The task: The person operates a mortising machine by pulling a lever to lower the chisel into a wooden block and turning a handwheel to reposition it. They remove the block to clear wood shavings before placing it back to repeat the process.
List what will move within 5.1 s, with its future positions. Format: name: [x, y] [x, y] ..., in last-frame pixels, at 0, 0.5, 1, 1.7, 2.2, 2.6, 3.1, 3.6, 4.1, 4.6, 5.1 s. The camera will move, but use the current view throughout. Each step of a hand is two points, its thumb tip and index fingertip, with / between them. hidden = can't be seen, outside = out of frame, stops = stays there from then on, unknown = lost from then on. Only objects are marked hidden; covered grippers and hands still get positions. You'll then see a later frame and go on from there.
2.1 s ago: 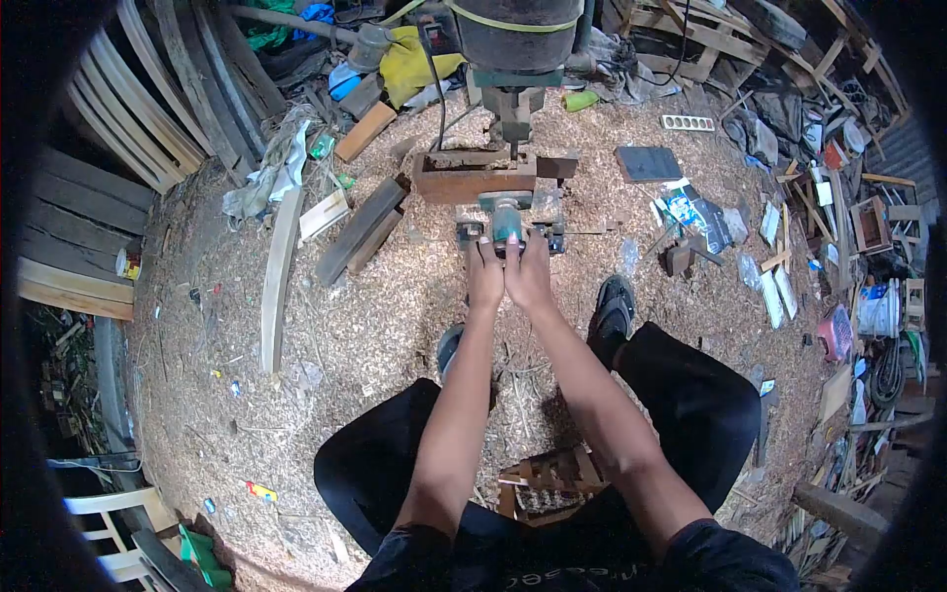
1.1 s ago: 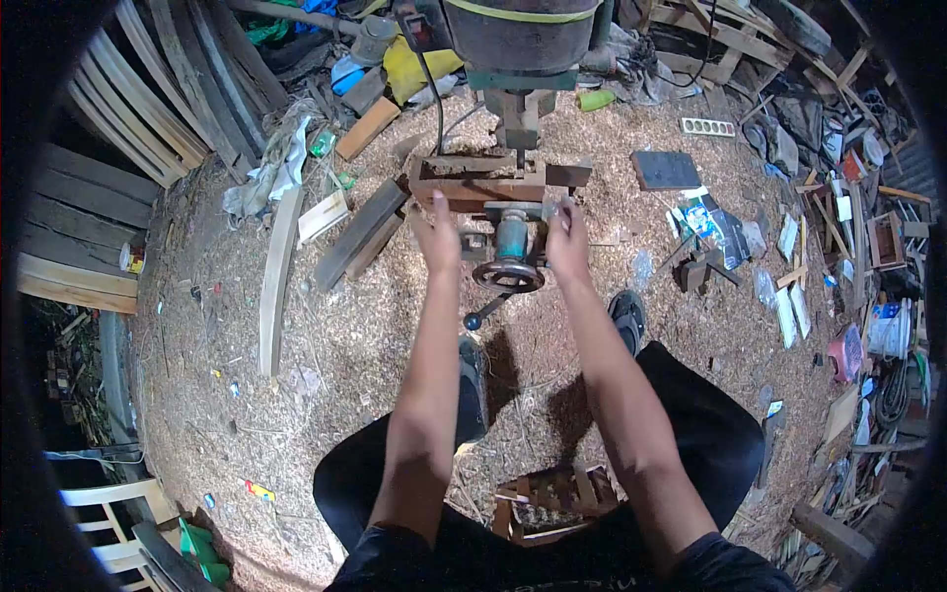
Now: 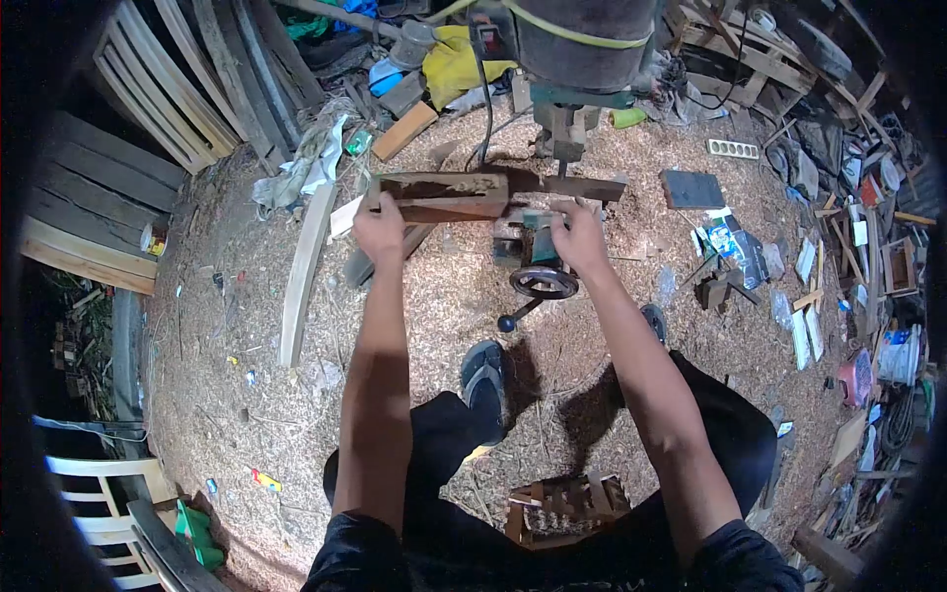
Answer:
hollowed wooden block: [440, 195] [421, 256] [592, 60] [520, 105] [630, 352] [621, 346] [600, 329] [600, 336] [598, 344] [591, 351] [583, 342]
left hand: [387, 195]/[378, 201] [328, 235]/[317, 229] outside [293, 18]/[310, 35] [428, 395]/[442, 320] [513, 428]/[484, 313] [494, 346]/[486, 286] [443, 324]/[502, 338] [444, 341]/[498, 357] [424, 344]/[476, 337] [421, 337]/[478, 341]
right hand: [554, 219]/[552, 207] [660, 152]/[655, 144] outside outside [818, 329]/[817, 260] [809, 388]/[770, 325] [785, 308]/[734, 265] [766, 321]/[709, 313] [757, 331]/[712, 312] [707, 408]/[708, 313] [681, 373]/[682, 326]

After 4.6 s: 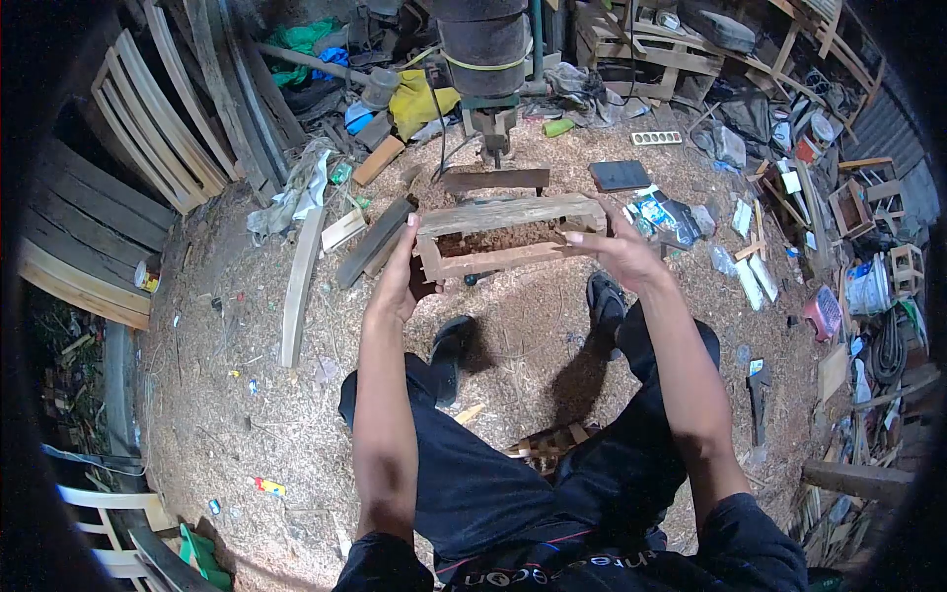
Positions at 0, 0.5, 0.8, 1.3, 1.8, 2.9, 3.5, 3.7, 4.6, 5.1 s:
hollowed wooden block: [511, 235] [508, 238] [509, 242] [508, 242] [507, 236] [541, 275] [542, 199] [560, 185] [529, 175] [529, 175]
left hand: [412, 212]/[440, 231] [409, 217]/[442, 240] [413, 223]/[444, 251] [415, 226]/[447, 252] [410, 221]/[429, 235] [502, 283]/[469, 225] [496, 221]/[484, 180] [496, 207]/[482, 179] [500, 192]/[488, 181] [499, 195]/[488, 180]
right hand: [578, 231]/[578, 198] [566, 230]/[571, 217] [566, 232]/[569, 231] [569, 231]/[577, 223] [567, 228]/[580, 202] [544, 299]/[548, 239] [565, 221]/[554, 185] [579, 202]/[569, 167] [545, 190]/[532, 158] [543, 190]/[532, 159]

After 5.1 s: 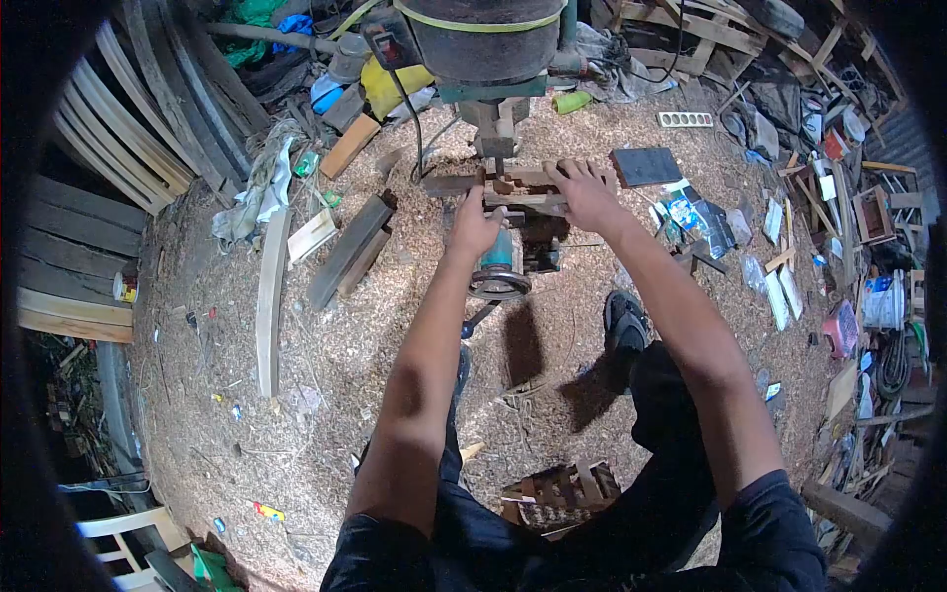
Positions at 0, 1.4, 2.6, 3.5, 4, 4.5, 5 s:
left hand: [501, 212]/[486, 189] [468, 242]/[467, 242] [489, 256]/[479, 227] [469, 243]/[470, 240] [470, 241]/[480, 265] [458, 231]/[467, 238] [461, 245]/[458, 240]
right hand: [564, 208]/[550, 163] [526, 235]/[537, 207] [543, 267]/[530, 270] [512, 254]/[511, 270] [523, 253]/[514, 266] [536, 271]/[530, 269] [534, 265]/[533, 252]

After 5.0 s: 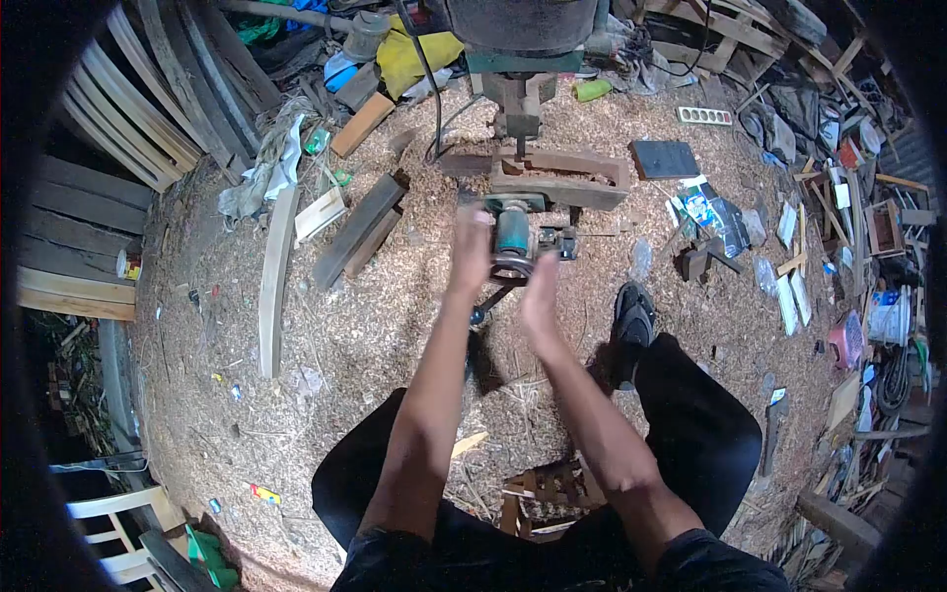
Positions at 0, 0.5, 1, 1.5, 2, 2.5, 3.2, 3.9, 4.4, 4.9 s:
left hand: [477, 227]/[473, 222] [481, 236]/[493, 227] [485, 241]/[496, 231] [461, 250]/[479, 246] [474, 224]/[473, 220] [463, 238]/[431, 235] [457, 251]/[436, 250] [488, 227]/[498, 226] [480, 224]/[492, 240] [481, 222]/[484, 249]
right hand: [553, 251]/[551, 238] [534, 252]/[537, 253] [547, 248]/[534, 256] [574, 291]/[565, 292] [567, 248]/[550, 241] [580, 254]/[542, 220] [555, 255]/[545, 223] [554, 228]/[539, 227] [556, 224]/[540, 239] [524, 229]/[523, 251]

